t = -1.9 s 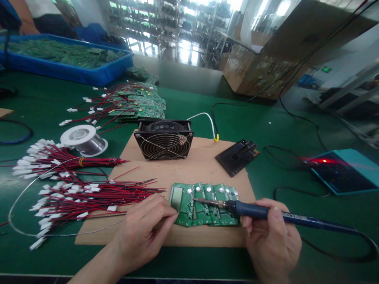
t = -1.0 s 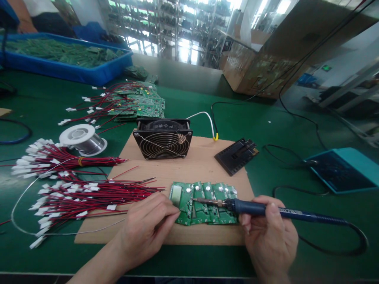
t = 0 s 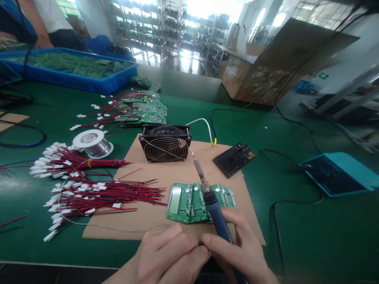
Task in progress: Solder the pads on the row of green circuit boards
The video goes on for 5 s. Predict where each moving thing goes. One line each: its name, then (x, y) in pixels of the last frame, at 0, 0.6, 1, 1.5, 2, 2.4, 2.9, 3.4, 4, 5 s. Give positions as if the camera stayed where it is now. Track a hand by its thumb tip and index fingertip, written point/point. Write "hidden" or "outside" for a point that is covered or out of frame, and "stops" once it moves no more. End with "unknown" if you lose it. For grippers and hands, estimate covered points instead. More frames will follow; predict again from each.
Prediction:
blue soldering iron: (217, 217) (239, 213) (261, 212) (251, 213) (250, 213) (253, 212) (252, 211) (249, 211) stops
solder wire strand: (204, 245) (174, 226) (158, 222) (160, 220) (162, 217) (156, 217) (164, 217) (165, 215) stops
left hand: (197, 253)/(207, 254) (165, 222)/(164, 236) (153, 218)/(151, 232) (154, 216)/(153, 229) (156, 214)/(156, 226) (151, 215)/(151, 226) (157, 213)/(157, 225) (160, 211)/(160, 222) stops
right hand: (211, 233)/(215, 213) (233, 220)/(229, 208) (275, 205)/(261, 205) (262, 207)/(249, 208) (260, 207)/(247, 205) (266, 207)/(252, 207) (264, 205)/(250, 205) (259, 204)/(247, 204) (262, 205)/(249, 205) (259, 207)/(248, 205)

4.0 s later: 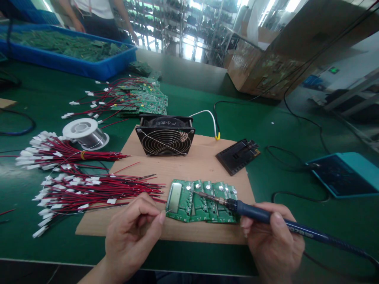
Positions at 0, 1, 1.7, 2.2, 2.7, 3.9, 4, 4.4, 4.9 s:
blue soldering iron: (259, 215) (257, 216) (258, 214) (261, 215) (257, 215) (267, 219) (266, 220) (273, 223) (283, 175)
solder wire strand: (166, 212) (165, 212) (168, 212) (167, 213) (169, 210) (166, 218) (166, 221) (168, 231) (203, 211)
left hand: (160, 210)/(161, 221) (157, 211)/(159, 222) (161, 212)/(162, 221) (160, 211)/(162, 222) (161, 209)/(163, 219) (159, 215)/(159, 230) (160, 218)/(160, 233) (160, 229)/(164, 241) (197, 209)/(200, 224)
right hand: (273, 209)/(258, 208) (270, 211)/(256, 208) (272, 210)/(257, 208) (275, 209)/(259, 207) (272, 210)/(255, 208) (285, 213)/(265, 211) (283, 213)/(264, 211) (292, 218)/(270, 215) (304, 164)/(281, 171)

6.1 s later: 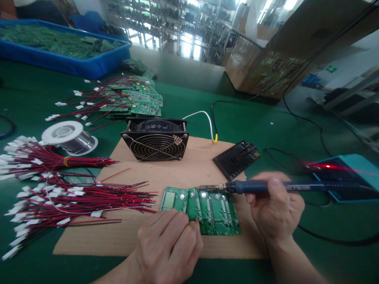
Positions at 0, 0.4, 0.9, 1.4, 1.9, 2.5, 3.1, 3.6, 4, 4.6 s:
blue soldering iron: (259, 187) (261, 189) (260, 189) (262, 190) (263, 191) (261, 191) (263, 190) (262, 191) (268, 191) (223, 216)
solder wire strand: (197, 219) (197, 219) (197, 218) (197, 218) (197, 218) (196, 215) (197, 213) (196, 211) (198, 214) (211, 254)
left hand: (193, 220)/(196, 236) (193, 220)/(196, 235) (193, 220)/(196, 235) (193, 219)/(195, 236) (192, 219)/(195, 234) (192, 215)/(193, 232) (193, 213)/(195, 227) (192, 211)/(193, 225) (194, 217)/(195, 228) (198, 258)/(203, 262)
right hand: (272, 174)/(256, 182) (274, 176)/(258, 183) (273, 177)/(258, 183) (274, 177)/(258, 183) (277, 178)/(260, 184) (274, 179)/(258, 186) (278, 178)/(260, 184) (276, 177)/(261, 184) (284, 176)/(266, 182) (214, 235)/(219, 205)

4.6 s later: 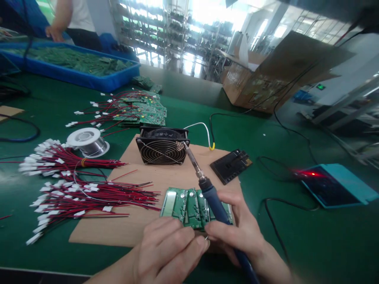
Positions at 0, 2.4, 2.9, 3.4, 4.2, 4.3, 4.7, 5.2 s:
blue soldering iron: (217, 209) (255, 200) stops
solder wire strand: (207, 237) hidden (178, 248) (179, 246) (180, 243) (180, 243) (180, 246) (181, 241)
right hand: (209, 225)/(214, 199) (267, 192)/(255, 193) (264, 192)/(253, 194) (270, 194)/(257, 194) (266, 194)/(254, 194) (265, 193)/(253, 193) (269, 195)/(257, 195) (266, 195)/(255, 195)

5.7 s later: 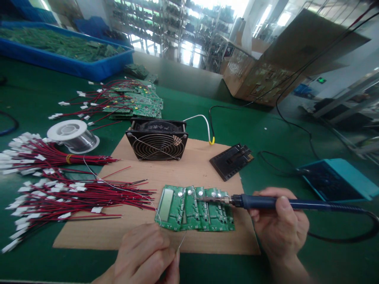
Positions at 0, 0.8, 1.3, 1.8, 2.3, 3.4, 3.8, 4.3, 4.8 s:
blue soldering iron: (264, 203) (264, 204) (273, 198) (268, 196) (265, 195) stops
solder wire strand: (179, 247) (182, 243) (179, 207) (205, 223) (206, 219) (206, 218) (206, 217) (206, 215) (206, 214)
left hand: (168, 240)/(175, 257) (171, 242)/(179, 255) (200, 236)/(202, 252) (203, 223)/(202, 240) (203, 221)/(203, 231) (204, 219)/(203, 229) (204, 217)/(203, 230) (202, 217)/(201, 228) (203, 213)/(202, 227)
right hand: (278, 194)/(263, 194) (278, 196)/(263, 195) (289, 192)/(277, 192) (284, 191)/(270, 190) (279, 189)/(266, 190) (277, 186)/(264, 188) (280, 186)/(266, 187) (278, 186)/(265, 188) (276, 185)/(264, 188)

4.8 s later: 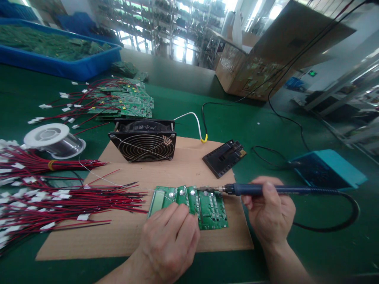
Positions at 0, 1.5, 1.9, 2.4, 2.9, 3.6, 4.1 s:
blue soldering iron: (255, 189) (270, 195) (263, 200) stops
right hand: (266, 180)/(255, 183) (286, 186)/(270, 189) (275, 189)/(262, 192) (274, 188)/(260, 191) stops

